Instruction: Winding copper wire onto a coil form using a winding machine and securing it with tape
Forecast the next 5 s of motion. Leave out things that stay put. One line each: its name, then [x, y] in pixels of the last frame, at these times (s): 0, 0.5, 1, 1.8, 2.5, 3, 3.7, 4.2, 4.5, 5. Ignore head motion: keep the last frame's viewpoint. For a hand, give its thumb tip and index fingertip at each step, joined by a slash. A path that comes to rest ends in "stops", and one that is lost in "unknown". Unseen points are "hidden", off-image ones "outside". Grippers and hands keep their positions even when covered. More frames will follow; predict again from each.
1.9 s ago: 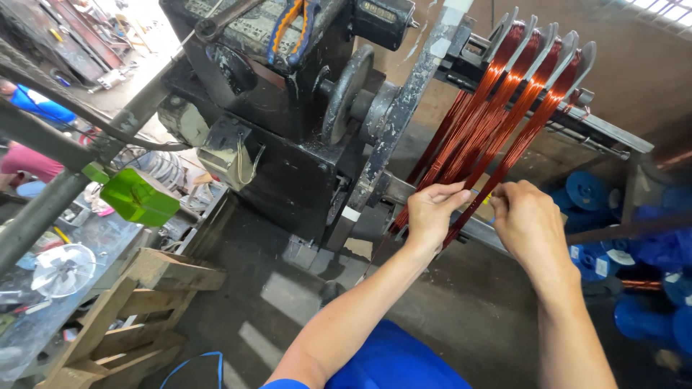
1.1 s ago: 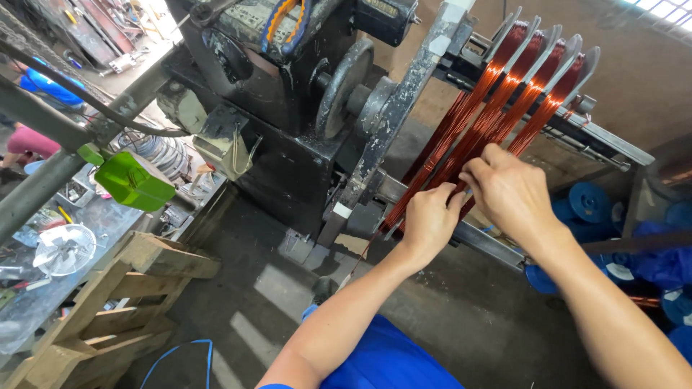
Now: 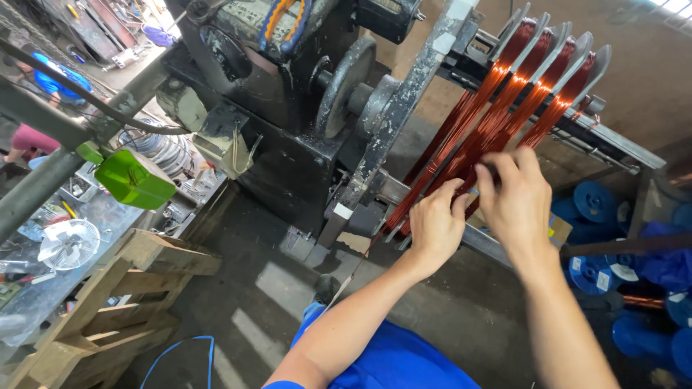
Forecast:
left hand: [465, 194]/[463, 181] [461, 193]/[462, 181] [461, 193]/[463, 182] [462, 199]/[461, 184] [456, 198]/[457, 195] [462, 205]/[454, 189] [457, 204]/[452, 202] [407, 149]/[410, 161] outside outside
right hand: [478, 169]/[483, 160] [480, 188]/[482, 185] [478, 188]/[488, 176] [473, 194]/[481, 186] [457, 187]/[513, 171] [462, 177]/[490, 162] [453, 194]/[469, 173] [479, 206]/[493, 181] [490, 234]/[495, 223] [487, 238]/[488, 231]

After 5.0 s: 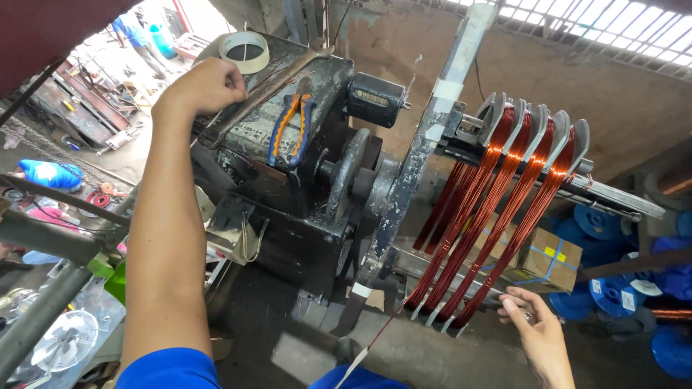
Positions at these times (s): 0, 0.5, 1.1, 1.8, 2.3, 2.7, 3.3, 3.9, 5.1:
short copper tie wire: hidden hidden hidden [515, 273] [496, 235] [476, 241] [466, 234] [474, 235] [474, 225]
left hand: [240, 95]/[241, 97] [242, 93]/[227, 106] [306, 178]/[300, 163] [483, 239]/[479, 208] [466, 242]/[462, 218] [464, 238]/[461, 223] [466, 237]/[456, 214] [475, 236]/[459, 212] [468, 238]/[468, 240]
right hand: [508, 299]/[507, 290] [505, 301]/[502, 294] [523, 313]/[520, 305] [507, 275]/[510, 263] [502, 246]/[497, 240] [485, 245]/[482, 238] [471, 233]/[471, 227] [479, 234]/[476, 224] [479, 212]/[481, 209]

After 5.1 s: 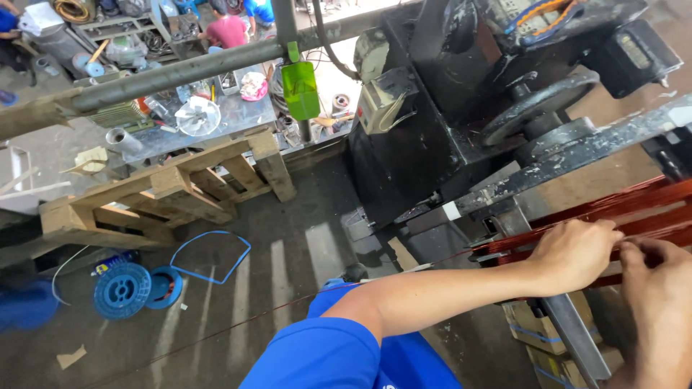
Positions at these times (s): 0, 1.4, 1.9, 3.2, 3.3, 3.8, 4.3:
left hand: [616, 235]/[606, 242] [642, 255]/[632, 221] [610, 240]/[609, 233] stops
right hand: [629, 242]/[632, 242] [648, 217]/[640, 224] outside [645, 242]/[658, 239] [646, 242]/[663, 239] [636, 246]/[640, 240] [680, 255]/outside

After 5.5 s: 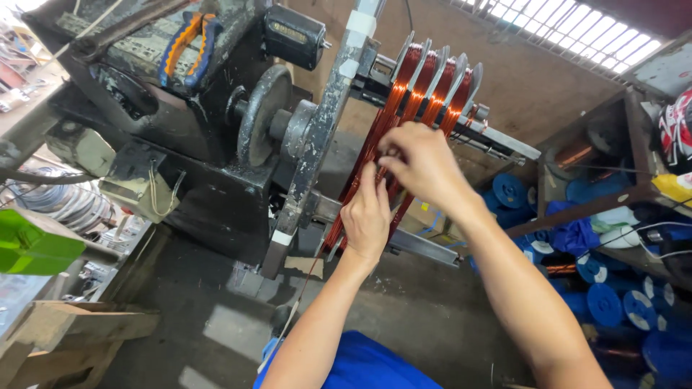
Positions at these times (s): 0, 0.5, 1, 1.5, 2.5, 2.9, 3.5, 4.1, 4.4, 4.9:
loose copper wire end: [470, 121] [470, 121] [488, 125] [485, 132] [467, 177] [593, 115] [581, 122] [581, 122] [550, 122] [560, 57]
short copper tie wire: [381, 164] [381, 179] hidden hidden hidden hidden hidden hidden hidden hidden
left hand: [381, 182]/[374, 171] [383, 181]/[375, 171] [385, 185]/[377, 174] [404, 198]/[377, 170] [392, 204]/[370, 178] [390, 206]/[370, 180] [396, 209]/[376, 184] [407, 213]/[382, 186] stops
right hand: [383, 164]/[387, 152] [525, 131]/[530, 124] [491, 122]/[483, 118] [474, 167]/[485, 165] [485, 208]/[476, 216] outside [503, 276]/[501, 282] [575, 144]/[582, 128] [464, 105]/[463, 103] [474, 84]/[466, 91]

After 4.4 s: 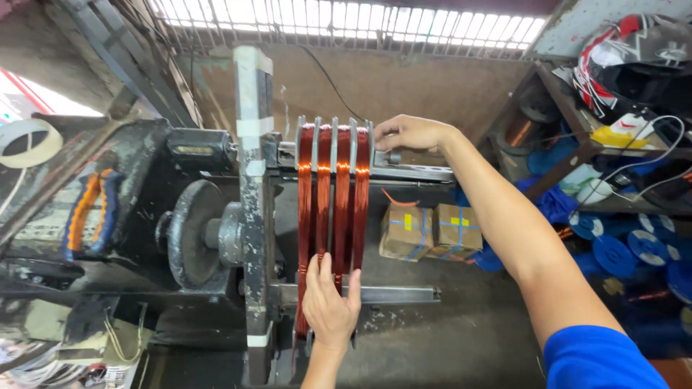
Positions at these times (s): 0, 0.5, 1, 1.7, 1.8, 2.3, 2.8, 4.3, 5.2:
loose copper wire end: [394, 198] [374, 142] [302, 174] [293, 262] [294, 265] [335, 282] [295, 337] [348, 346] [397, 341]
left hand: [356, 271]/[325, 256] [358, 272]/[326, 258] [331, 282]/[324, 261] [403, 168]/[417, 167] [400, 169]/[416, 163] [418, 199]/[439, 193] [434, 211]/[448, 177] [458, 228]/[483, 227] [465, 268]/[485, 236]
right hand: [376, 147]/[375, 146] [377, 127]/[374, 134] [415, 79]/[418, 72] [443, 150]/[438, 142] [418, 190]/[423, 180] [489, 146]/[477, 149] [427, 250]/[420, 273] [414, 257]/[414, 236] [496, 253]/[460, 296]

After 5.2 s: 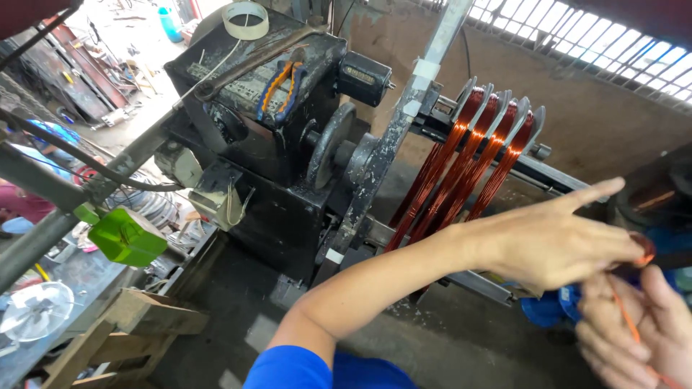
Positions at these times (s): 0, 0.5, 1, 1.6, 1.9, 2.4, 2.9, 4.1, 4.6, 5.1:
loose copper wire end: [640, 253] [651, 258] [635, 234] [611, 204] [601, 209] [599, 183] [563, 133] [607, 163] [607, 163] hidden
left hand: [614, 268]/[645, 251] [610, 272]/[641, 273] [619, 251]/[641, 248] [618, 212]/[633, 212] [619, 218]/[607, 240] [597, 185]/[623, 187] [570, 137]/[573, 124] [423, 246]/[423, 233] [418, 210]/[420, 210] unknown

